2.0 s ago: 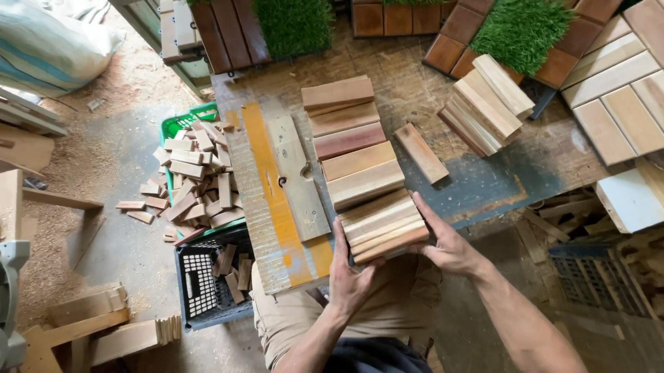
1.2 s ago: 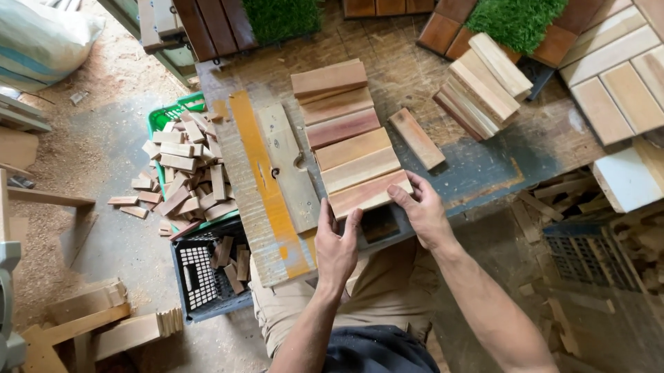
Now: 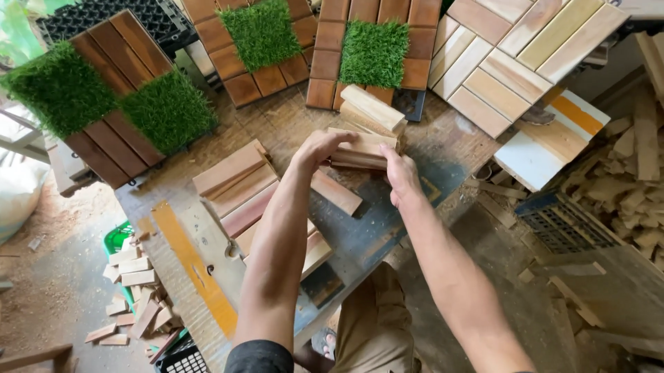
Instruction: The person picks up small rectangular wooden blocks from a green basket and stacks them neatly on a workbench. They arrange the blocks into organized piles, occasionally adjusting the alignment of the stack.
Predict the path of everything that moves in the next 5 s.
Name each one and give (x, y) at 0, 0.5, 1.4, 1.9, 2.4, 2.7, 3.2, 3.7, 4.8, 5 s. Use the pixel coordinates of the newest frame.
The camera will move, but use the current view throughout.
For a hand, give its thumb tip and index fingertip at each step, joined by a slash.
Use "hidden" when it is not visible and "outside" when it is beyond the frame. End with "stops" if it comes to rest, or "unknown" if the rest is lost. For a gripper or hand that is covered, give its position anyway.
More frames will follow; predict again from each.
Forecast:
stack of tan and brown wooden slats: (361, 151) (368, 166) (216, 187) (229, 216) (240, 206) (240, 213) (242, 210) (249, 210) (244, 204) (244, 204)
left hand: (361, 133)/(337, 138) (357, 158)/(335, 160) (205, 188)/(208, 197) (217, 221)/(216, 216) (229, 214)/(222, 210) (185, 217)/(172, 212) (169, 209)/(185, 191) (206, 206)/(204, 190) (205, 250)/(212, 222) (217, 238)/(213, 223)
right hand: (380, 144)/(395, 158) (385, 158)/(391, 157) (226, 164)/(247, 163) (249, 186)/(259, 185) (262, 182)/(270, 177) (264, 164)/(279, 154) (255, 144)/(255, 144) (249, 150)/(247, 154) (257, 190)/(262, 180) (284, 181)/(285, 178)

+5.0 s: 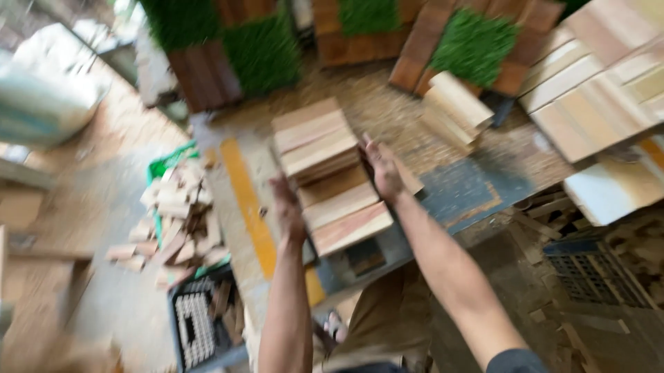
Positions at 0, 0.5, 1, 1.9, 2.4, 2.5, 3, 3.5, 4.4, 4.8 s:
stack of pale wooden slats: (456, 111) (456, 111) (462, 117) (481, 152) (391, 137) (350, 161) (332, 164) (341, 178) (338, 181) (342, 193)
left hand: (285, 175)/(279, 162) (450, 54)/(431, 53) (465, 88)/(445, 88) (475, 135)/(448, 139) (374, 145)/(344, 147) (339, 157)/(318, 160) (313, 165)/(297, 172) (316, 183)/(301, 178) (302, 179)/(294, 171) (302, 177)/(300, 174)
right hand: (362, 137)/(358, 136) (515, 125)/(522, 128) (504, 110)/(501, 120) (508, 133)/(507, 147) (424, 132)/(415, 148) (389, 141)/(382, 149) (341, 148)/(354, 148) (360, 169)/(379, 187) (365, 152)/(366, 142) (357, 154)/(359, 151)

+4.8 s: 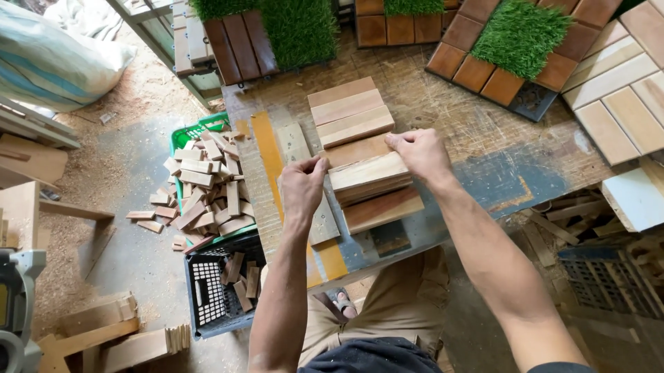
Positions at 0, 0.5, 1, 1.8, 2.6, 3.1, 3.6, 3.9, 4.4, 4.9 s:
tan wooden slat: (438, 159) (438, 159) hidden hidden (434, 156) (429, 145) (445, 141) (457, 141) (397, 198) (386, 200)
left hand: (330, 158)/(328, 155) (350, 196)/(335, 182) (337, 175)/(309, 157) (306, 124)/(306, 106) (332, 161)/(316, 149) (358, 142)/(325, 122) (427, 119)/(420, 120) (433, 121)/(425, 120) (366, 205)/(353, 184) (375, 214)/(326, 180)
right hand: (388, 141)/(390, 138) (400, 183)/(394, 150) (390, 150)/(393, 130) (402, 88)/(382, 83) (432, 173)/(447, 158) (430, 161)/(442, 141) (460, 162)/(479, 147) (463, 161)/(472, 145) (423, 214)/(433, 189) (405, 208)/(415, 179)

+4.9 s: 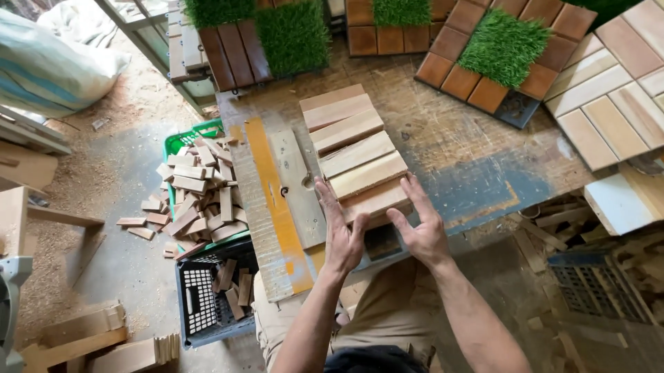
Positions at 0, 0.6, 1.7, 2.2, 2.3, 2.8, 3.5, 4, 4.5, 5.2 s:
small stack of mixed-tone wooden slats: (378, 212) (374, 218) (377, 220) (379, 223) (380, 228) (373, 235) (382, 234) (375, 232) (375, 223) (382, 225)
stack of tan and brown wooden slats: (347, 132) (347, 132) (350, 135) (352, 137) (352, 140) stops
stack of pale wooden slats: (368, 176) (365, 177) (366, 181) (366, 182) (368, 186) (365, 190) (368, 188) (364, 188) (364, 186) (368, 193)
tan wooden slat: (375, 201) (373, 203) (374, 206) (375, 208) (377, 214) (371, 217) (380, 215) (373, 215) (373, 211) (379, 218)
long row of stacked wooden slats: (355, 155) (357, 157) (358, 159) (359, 162) (360, 165) stops
left hand: (365, 216)/(317, 183) (321, 200)/(311, 156) (311, 162)/(313, 141) (301, 131)/(303, 118) (301, 134)/(301, 119) (305, 133)/(305, 115) (314, 128)/(301, 118) (311, 128)/(300, 117) (310, 201)/(310, 171) (327, 218)/(318, 187)
right hand: (395, 210)/(404, 182) (410, 160)/(388, 135) (388, 113)/(372, 106) (383, 117)/(371, 113) (384, 116)/(372, 113) (368, 105)/(349, 122) (371, 107)/(353, 120) (373, 106)/(351, 117) (399, 148)/(370, 148) (409, 176)/(369, 180)

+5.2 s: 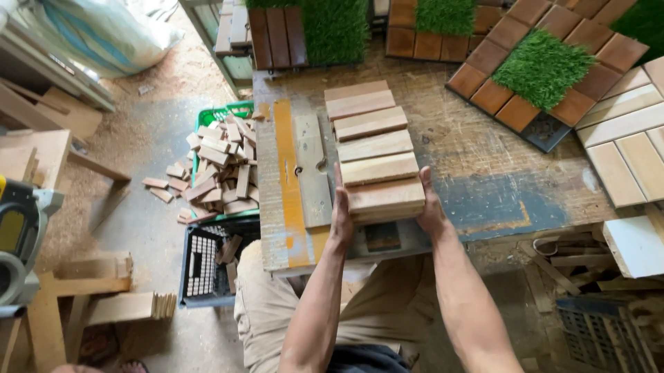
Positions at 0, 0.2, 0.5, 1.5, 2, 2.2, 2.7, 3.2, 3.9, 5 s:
small stack of mixed-tone wooden slats: (387, 207) (383, 206) (383, 202) (373, 193) stops
stack of pale wooden slats: (379, 170) (376, 168) (376, 167) (368, 159) stops
tan wooden slat: (385, 196) (381, 195) (381, 191) (361, 189) (251, 230) (256, 228) (261, 219) (267, 176) (271, 132) (261, 222)
left hand: (336, 185)/(333, 160) (328, 189)/(330, 162) (330, 208)/(334, 181) (330, 214)/(320, 187) (229, 248)/(212, 238) (233, 237)/(221, 228) (255, 215)/(245, 204) (271, 183)/(266, 170) (274, 141)/(268, 130) (258, 225)/(236, 209)
right hand: (420, 157)/(382, 160) (426, 163)/(388, 157) (425, 181)/(408, 180) (395, 200)/(403, 179) (276, 243)/(285, 220) (278, 231)/(289, 209) (272, 228)/(283, 213) (274, 182)/(281, 172) (274, 139)/(276, 128) (278, 228)/(282, 214)

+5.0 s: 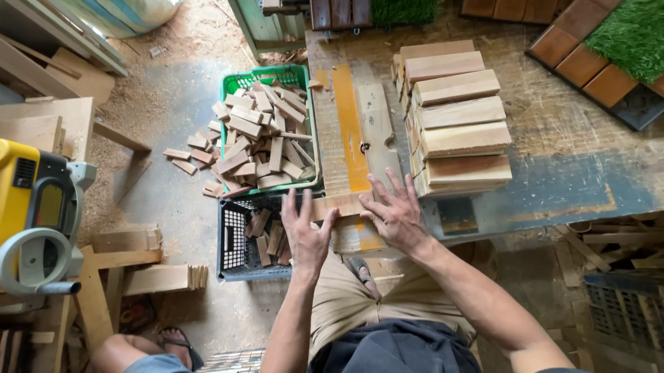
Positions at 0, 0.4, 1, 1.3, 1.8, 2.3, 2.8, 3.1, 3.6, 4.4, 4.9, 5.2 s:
tan wooden slat: (340, 205) (351, 181) (343, 147) (340, 132) (336, 108) (323, 172) (280, 205) (242, 239) hidden hidden hidden hidden
pink-streaked wooden slat: (468, 170) (468, 170) (468, 170) (468, 170) (468, 170) (468, 170) (468, 170) (468, 170) (468, 170) (371, 183) (341, 203) (341, 195)
left hand: (337, 209)/(313, 191) (349, 191)/(344, 177) (345, 158)/(341, 143) (343, 141)/(339, 126) (338, 117)/(335, 105) (318, 168)/(329, 166) (251, 231)/(251, 213) (212, 265)/(200, 263) (326, 220)/(319, 204) (359, 206)/(339, 190) (319, 200)/(302, 190) (327, 193)/(308, 180)
right hand: (359, 213)/(360, 197) (355, 188)/(356, 176) (352, 155)/(351, 141) (350, 139)/(348, 127) (343, 112)/(345, 102) (341, 161)/(332, 128) (306, 186)/(303, 165) (274, 211)/(270, 182) (410, 202)/(410, 182) (404, 201)/(413, 183) (356, 209)/(362, 192) (356, 206)/(365, 192)

